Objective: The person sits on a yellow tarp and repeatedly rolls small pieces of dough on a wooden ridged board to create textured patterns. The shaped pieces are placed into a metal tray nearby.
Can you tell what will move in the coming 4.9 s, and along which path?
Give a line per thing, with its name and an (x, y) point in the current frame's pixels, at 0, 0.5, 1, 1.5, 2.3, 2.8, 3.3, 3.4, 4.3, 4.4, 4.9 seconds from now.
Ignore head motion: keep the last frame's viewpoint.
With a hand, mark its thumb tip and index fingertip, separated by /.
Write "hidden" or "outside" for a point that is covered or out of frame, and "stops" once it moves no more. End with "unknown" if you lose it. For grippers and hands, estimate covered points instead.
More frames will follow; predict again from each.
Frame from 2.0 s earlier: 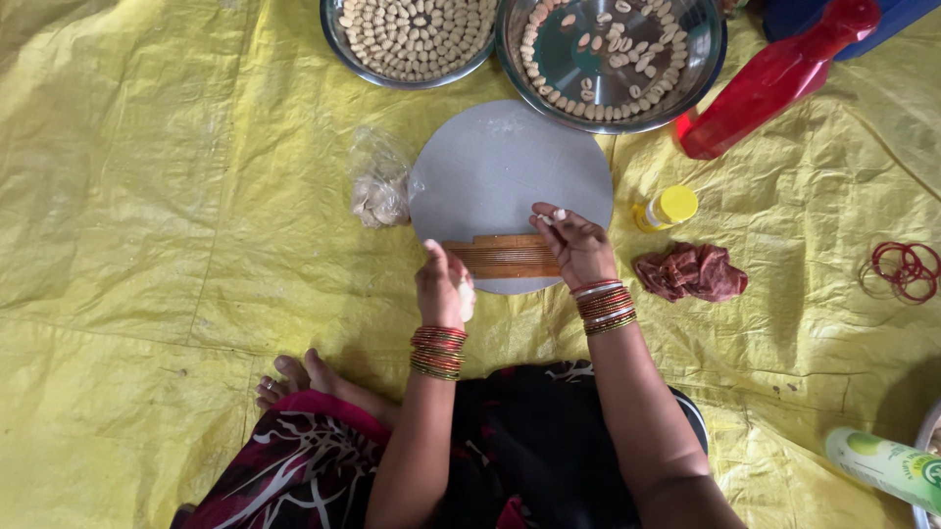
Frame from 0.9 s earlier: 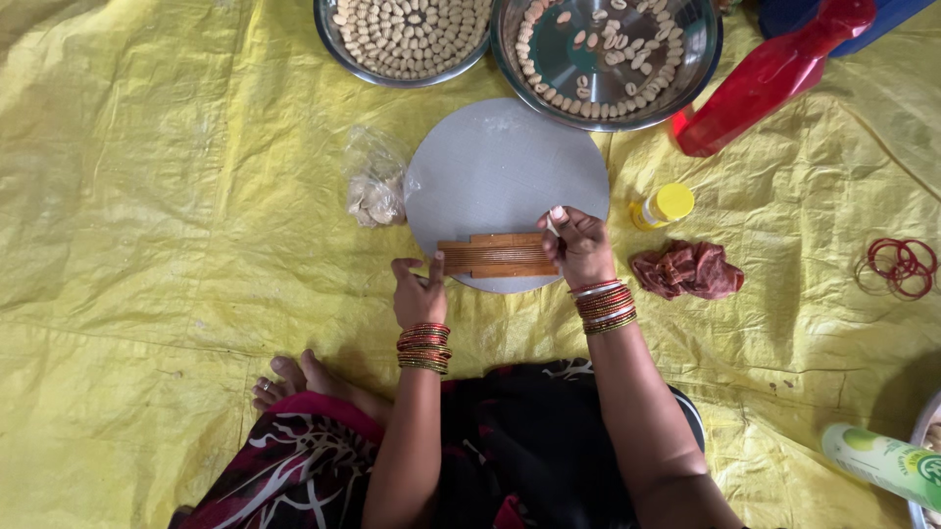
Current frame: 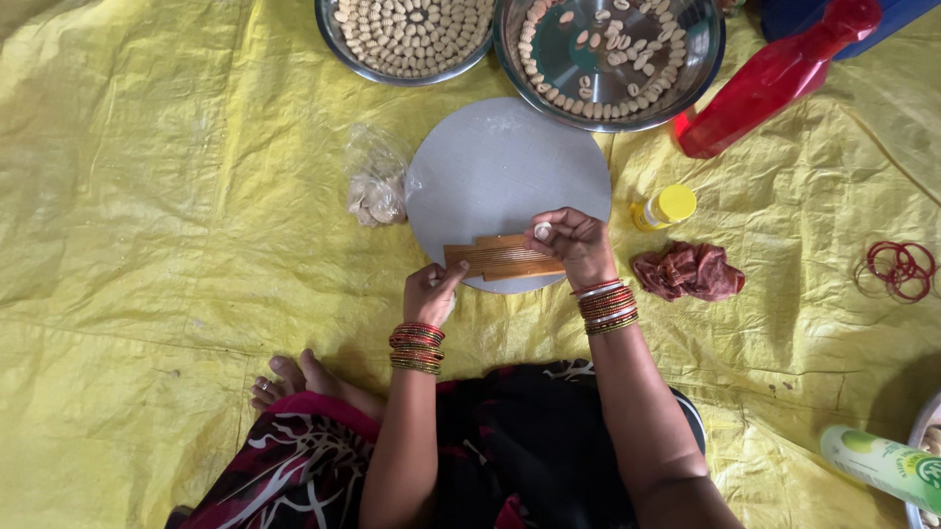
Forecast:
large dough lump: (450, 301) (443, 276) hidden hidden hidden hidden (445, 306) (448, 306) (475, 302) stops
small dough piece: (543, 231) (541, 224) (505, 245) (511, 244) (526, 242) (538, 239) (555, 248) (559, 251) hidden hidden hidden
left hand: (462, 265)/(452, 289) (467, 255)/(460, 271) (482, 254)/(475, 270) (482, 255)/(474, 264) (481, 256)/(474, 265) (481, 254)/(472, 269) (457, 265)/(449, 278) (453, 275)/(439, 293) (469, 242)/(470, 234) (487, 259)/(482, 236) (484, 255)/(478, 233)
right hand: (544, 226)/(536, 220) (542, 227)/(532, 219) (506, 244)/(504, 235) (521, 246)/(515, 234) (537, 244)/(534, 235) (548, 244)/(543, 238) (555, 251)/(554, 244) (559, 248)/(558, 244) (487, 290)/(477, 274) (488, 286)/(482, 271) (493, 273)/(483, 267)

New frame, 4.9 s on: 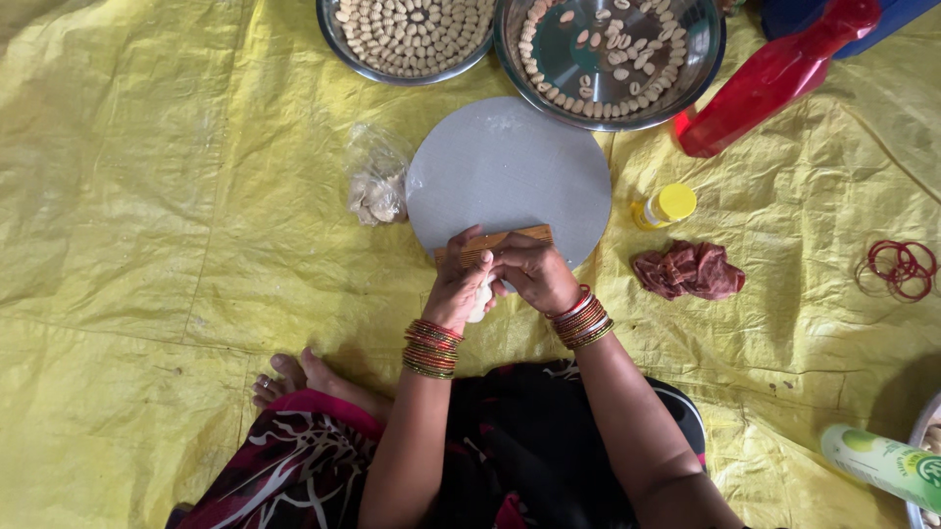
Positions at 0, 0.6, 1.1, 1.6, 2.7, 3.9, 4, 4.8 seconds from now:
large dough lump: (481, 298) (496, 294) (466, 299) (464, 284) (426, 275) (432, 275) (433, 276) hidden
small dough piece: hidden (512, 234) (548, 220) (551, 221) (551, 222) (551, 229) (547, 231) (514, 248)
left hand: (486, 252)/(480, 230) (494, 246)/(488, 227) (440, 241)/(460, 272) (491, 265)/(467, 250) (455, 268)/(429, 262) (458, 262)/(446, 279) (463, 259)/(450, 276) (480, 252)/(464, 268)
right hand: (495, 269)/(485, 263) (522, 234)/(509, 227) (561, 214)/(554, 212) (555, 214)/(546, 216) (551, 215)/(536, 216) (553, 231)/(540, 220) (549, 232)/(540, 220) (519, 248)/(519, 241)

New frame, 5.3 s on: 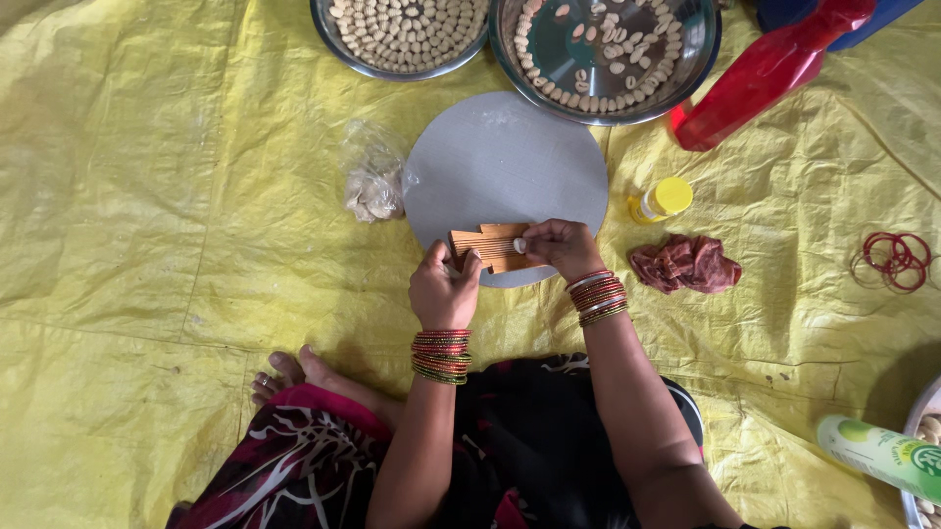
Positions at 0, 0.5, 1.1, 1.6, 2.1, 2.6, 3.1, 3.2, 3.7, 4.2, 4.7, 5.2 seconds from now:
large dough lump: hidden hidden hidden hidden hidden (447, 297) (475, 302) (484, 303) (486, 311) (486, 293) (503, 291) (457, 293)
small dough piece: (519, 245) (525, 244) (531, 244) (532, 246) (523, 248) (558, 245) (504, 275) hidden hidden hidden (523, 228) (536, 220)
left hand: (474, 250)/(458, 270) (473, 250)/(456, 269) (472, 256)/(453, 276) (472, 259)/(453, 277) (466, 257)/(447, 278) (460, 262)/(444, 282) (469, 243)/(449, 232) (474, 241)/(459, 229) (502, 266)/(475, 230) (484, 249)/(474, 225) (496, 249)/(481, 219) (454, 249)/(447, 256)
right hand: (527, 245)/(526, 237) (535, 245)/(531, 236) (542, 244)/(540, 239) (545, 245)/(543, 244) (525, 247)/(538, 240) (568, 230)/(556, 224) (506, 271)/(490, 246) (495, 283)/(476, 264) (494, 285)/(485, 286) (501, 255)/(487, 252) (537, 225)/(530, 214) (547, 217)/(542, 210)

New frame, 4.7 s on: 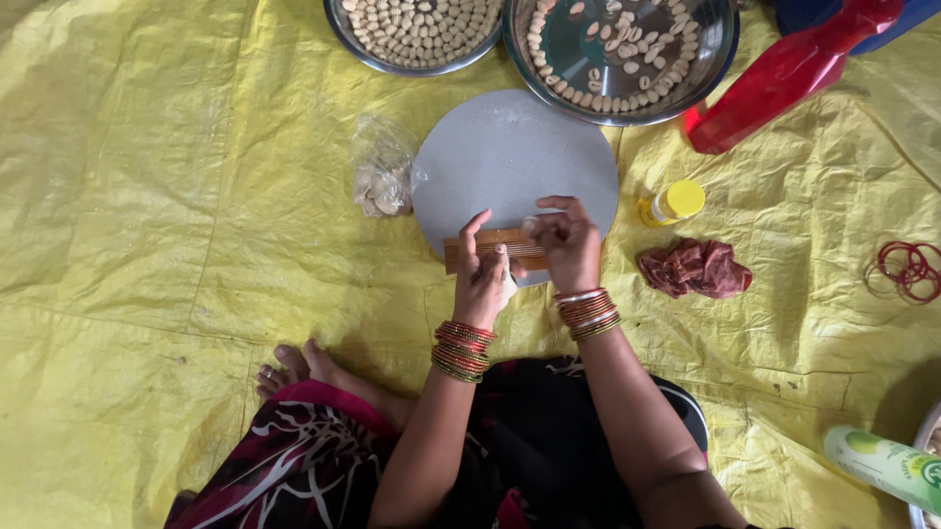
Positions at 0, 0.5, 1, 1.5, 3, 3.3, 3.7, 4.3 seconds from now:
ridged wooden board: (503, 250) (503, 250) (507, 252) (507, 252) (482, 240) stops
large dough lump: (507, 288) (462, 290) hidden hidden (450, 269) (447, 268) stops
small dough piece: (529, 226) (542, 218) (548, 224) (543, 226) (502, 241) (505, 239) (509, 238) (516, 237)
left hand: (502, 246)/(487, 216) (459, 246)/(453, 252) (466, 258)/(440, 269) (464, 256)/(447, 275) (468, 243)/(456, 257) (467, 244)/(454, 256) (463, 243)/(451, 251) (458, 242)/(446, 249)
right hand: (543, 223)/(536, 213) (554, 216)/(548, 208) (553, 218)/(548, 217) (541, 225)/(539, 216) (504, 240)/(503, 234) (512, 240)/(509, 234) (518, 241)/(515, 233) (526, 240)/(524, 234)

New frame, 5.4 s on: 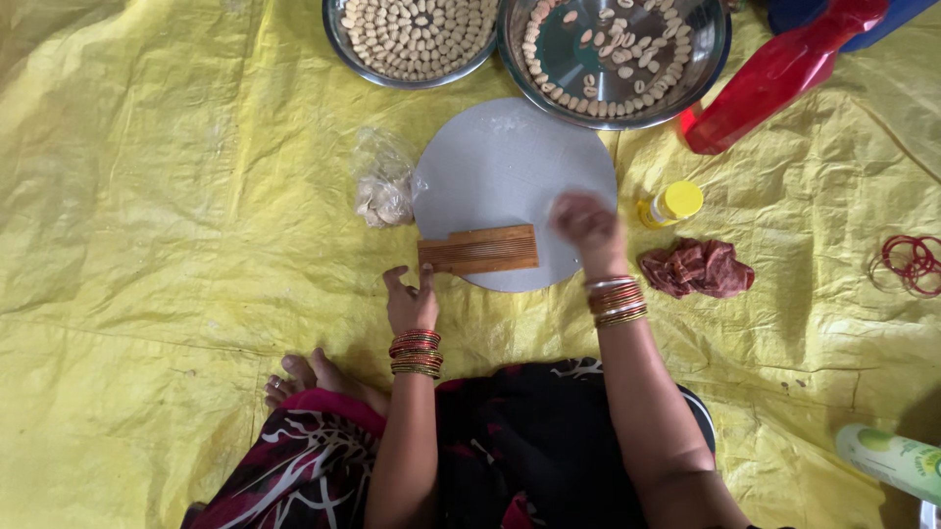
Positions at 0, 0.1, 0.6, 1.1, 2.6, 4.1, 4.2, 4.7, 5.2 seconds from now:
large dough lump: hidden hidden (475, 304) (488, 297) (460, 302) (419, 293) (419, 292) (432, 300) (444, 294)
small dough piece: (559, 210) (573, 137) hidden hidden hidden hidden hidden hidden hidden
left hand: (427, 264)/(404, 269) (424, 261)/(396, 266) (466, 246)/(449, 234) (479, 250)/(503, 244) (451, 273)/(459, 273) (412, 265)/(400, 268) (413, 266)/(402, 268) (420, 258)/(424, 266) (452, 256)/(442, 278)
right hand: (560, 217)/(558, 206) (600, 192)/(604, 176) (487, 298)/(470, 277) (503, 280)/(488, 270) (543, 228)/(528, 224) (549, 215)/(538, 237) (543, 220)/(535, 236) (539, 229)/(528, 225) (542, 231)/(535, 225)

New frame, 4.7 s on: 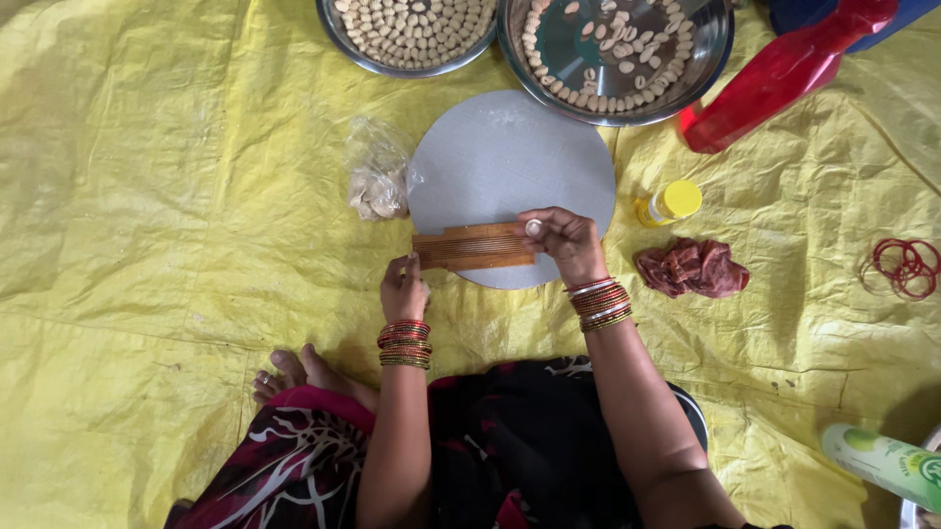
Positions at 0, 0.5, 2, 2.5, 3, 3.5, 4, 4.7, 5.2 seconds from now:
ridged wooden board: (473, 247) (490, 247) (485, 244) (488, 242) stops
large dough lump: (426, 295) (439, 289) (442, 272) (443, 272) (444, 273) (443, 272) (434, 272) (460, 286) (478, 297)
small dough piece: (534, 228) (534, 225) (506, 240) (515, 236) (526, 236) (535, 234) (538, 237) hidden hidden
left hand: (414, 253)/(419, 261) (447, 251)/(436, 273) (464, 247)/(448, 267) (464, 245)/(449, 268) (467, 248)/(451, 270) (466, 245)/(450, 272) (459, 248)/(439, 271) (424, 255)/(404, 259) (466, 238)/(466, 231)
right hand: (536, 224)/(525, 220) (538, 227)/(532, 220) (510, 239)/(510, 232) (523, 238)/(522, 229) (535, 236)/(532, 230) (544, 234)/(545, 231) (560, 233)/(548, 228) (617, 185)/(603, 171) (492, 290)/(472, 267)

